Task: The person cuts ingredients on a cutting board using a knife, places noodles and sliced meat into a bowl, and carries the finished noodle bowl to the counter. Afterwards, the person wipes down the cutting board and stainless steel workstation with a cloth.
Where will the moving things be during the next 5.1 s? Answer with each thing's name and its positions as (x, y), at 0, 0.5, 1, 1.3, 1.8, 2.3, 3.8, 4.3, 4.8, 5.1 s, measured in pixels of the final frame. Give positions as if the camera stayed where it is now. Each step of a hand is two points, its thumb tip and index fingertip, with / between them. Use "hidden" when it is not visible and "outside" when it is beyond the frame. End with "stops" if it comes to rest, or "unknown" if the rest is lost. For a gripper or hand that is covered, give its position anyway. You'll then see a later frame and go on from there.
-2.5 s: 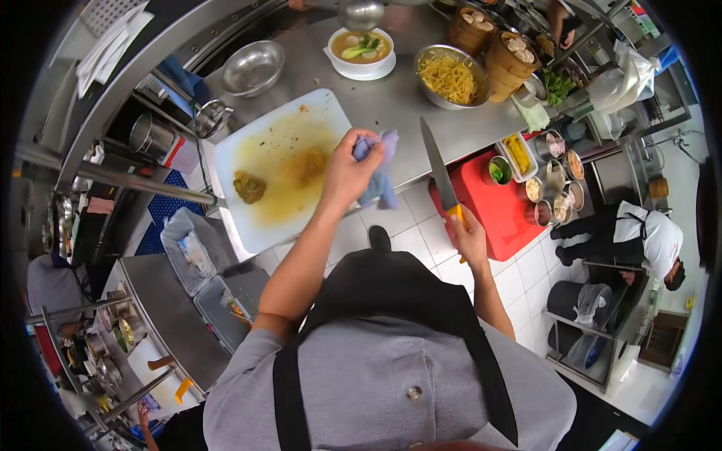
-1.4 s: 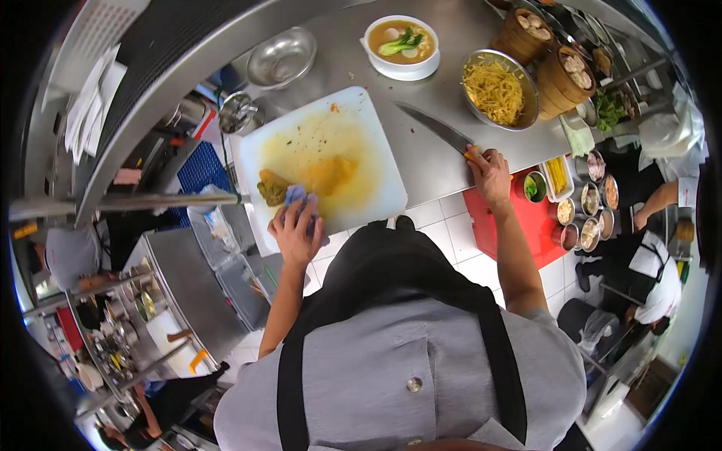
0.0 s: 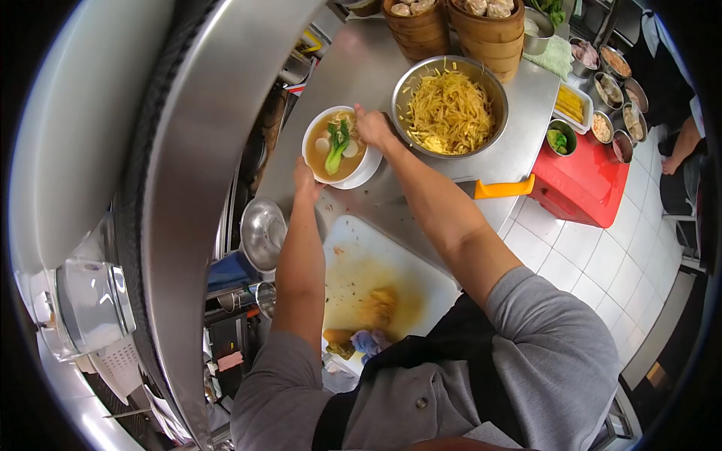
white bowl of noodle soup with saucer: (338, 147) (321, 188) (364, 342) (403, 431) outside outside outside outside stops
left hand: (302, 156)/(316, 153) (283, 208)/(298, 201) (329, 385)/(346, 362) outside/(401, 441) outside outside outside outside outside outside
right hand: (355, 103)/(363, 124) (330, 131)/(348, 147) (346, 294)/(365, 283) (373, 409)/(385, 396) outside outside outside outside outside outside

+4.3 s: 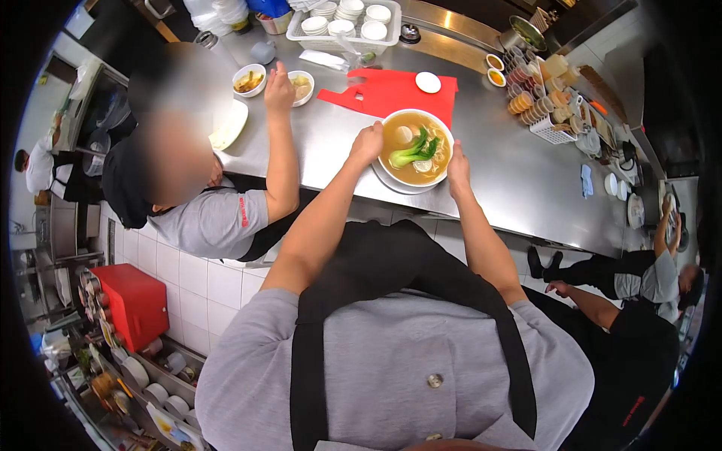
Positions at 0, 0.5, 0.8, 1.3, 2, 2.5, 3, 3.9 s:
left hand: (375, 121)/(378, 136) (348, 143)/(349, 138) (294, 276)/(302, 273) (252, 377)/(257, 374) (179, 385)/(183, 380) (156, 379)/(159, 373) (147, 439)/(145, 434) outside
right hand: (457, 141)/(444, 152) (477, 142)/(469, 156) (514, 165)/(523, 163) (491, 80)/(523, 77) (180, 184)/(196, 167) (154, 233)/(161, 216) (152, 364)/(150, 359) (160, 445)/(161, 449)

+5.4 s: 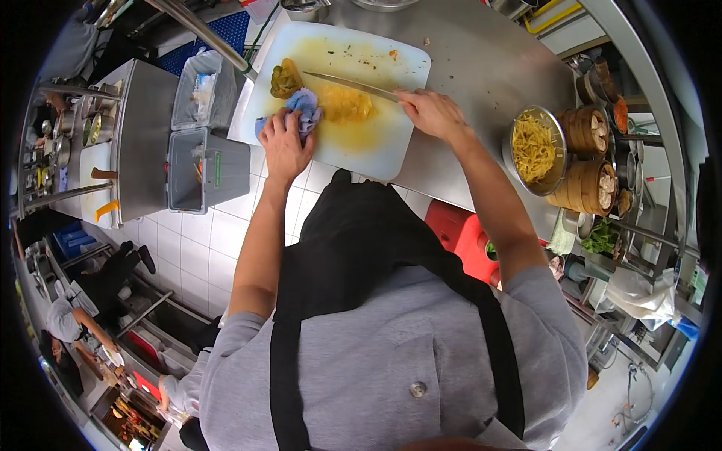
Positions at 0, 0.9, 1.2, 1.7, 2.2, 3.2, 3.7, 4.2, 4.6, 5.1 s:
knife with orange handle: (378, 92) (410, 77) (387, 83) (472, 107) (505, 168) (502, 209) (502, 223) (505, 232) (502, 249) (484, 253)
blue-purple cloth: hidden (301, 111) (301, 113) (306, 105) (484, 108) (308, 46) (340, 52) (441, 119) (426, 136) (448, 93)
right hand: (407, 103)/(398, 94) (415, 93)/(415, 86) (396, 106)/(401, 98) (465, 131)/(471, 113) (491, 187)/(496, 169) (486, 235)/(496, 221) (488, 252)/(498, 237) (490, 261)/(499, 247) (483, 276)/(493, 266) (457, 273)/(472, 265)

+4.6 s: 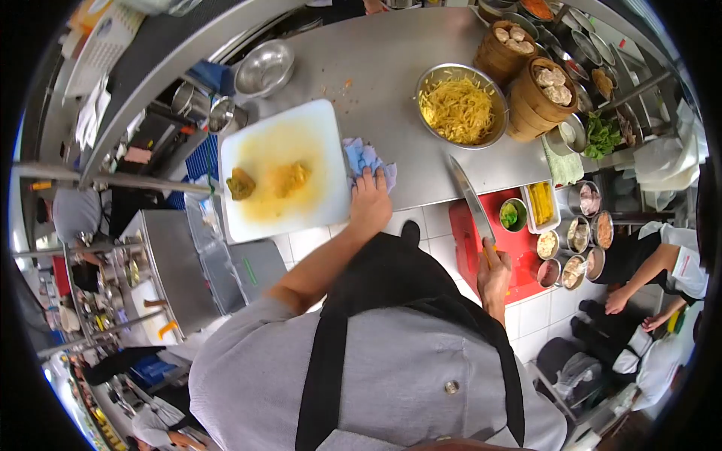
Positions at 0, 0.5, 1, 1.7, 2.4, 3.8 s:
knife with orange handle: (479, 220) (454, 238) (398, 173) (438, 178) (384, 151) (280, 147)
blue-purple cloth: (369, 162) (363, 115) (267, 97) (344, 133) (242, 245) (410, 138)
left hand: (383, 195)/(377, 169) (371, 118)/(367, 104) (265, 79)/(268, 74) (361, 144)/(354, 126) (245, 245)/(237, 240) (383, 159)/(382, 159)
right hand: (483, 255)/(487, 240) (450, 267)/(459, 252) (403, 199)/(403, 181) (437, 210)/(439, 190) (396, 177)/(387, 160) (397, 154)/(419, 136)

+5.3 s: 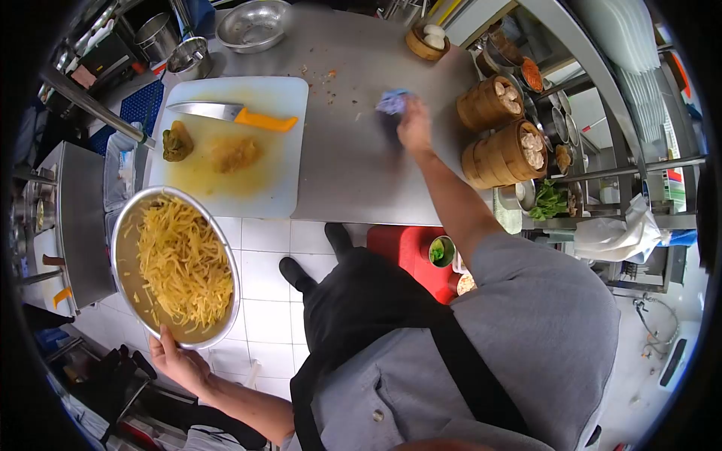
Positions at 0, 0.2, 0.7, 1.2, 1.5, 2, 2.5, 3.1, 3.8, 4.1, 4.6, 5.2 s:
blue-purple cloth: (395, 104) (437, 112) (359, 45) (328, 14) (289, 42) (299, 92) (359, 45) (340, 111) (343, 128) (351, 110) (297, 185) (361, 169)
steel bowl of yellow shredded vegetables: (176, 267) (180, 278) (184, 272) (189, 277) (188, 277) (186, 273) (184, 273) (259, 77) (351, 55) stops
left hand: (161, 326)/(162, 317) (166, 334)/(168, 325) (172, 333)/(174, 326) (180, 342)/(180, 333) (180, 343)/(179, 333) (172, 337)/(175, 329) (168, 332)/(171, 325) (214, 120)/(221, 126) (325, 63)/(323, 73) (319, 229)/(329, 247) (308, 212)/(333, 230) (327, 220)/(346, 231)
right hand: (404, 115)/(408, 99) (414, 108)/(419, 97) (365, 54)/(370, 49) (330, 20)/(336, 20) (305, 37)/(288, 38) (313, 86)/(298, 95) (367, 48)/(359, 37) (351, 110)/(326, 107) (352, 142)/(355, 118) (352, 132)/(347, 110) (312, 199)/(291, 192) (370, 191)/(355, 176)

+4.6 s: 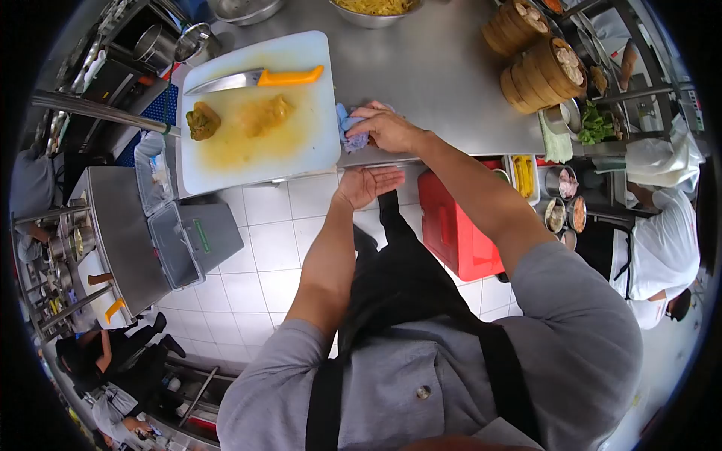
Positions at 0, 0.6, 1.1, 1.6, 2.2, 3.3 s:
blue-purple cloth: (353, 127) (415, 101) (381, 88) (362, 177) (399, 166) (152, 285)
left hand: (366, 155)/(395, 169) (388, 160)/(408, 168) (372, 174)/(390, 173) (351, 183)/(367, 178) (90, 313)/(100, 297) (184, 274)/(181, 262)
right hand: (371, 139)/(349, 135) (428, 122)/(411, 109) (396, 103)/(381, 88) (375, 186)/(355, 182) (413, 178)/(402, 163) (153, 277)/(157, 276)

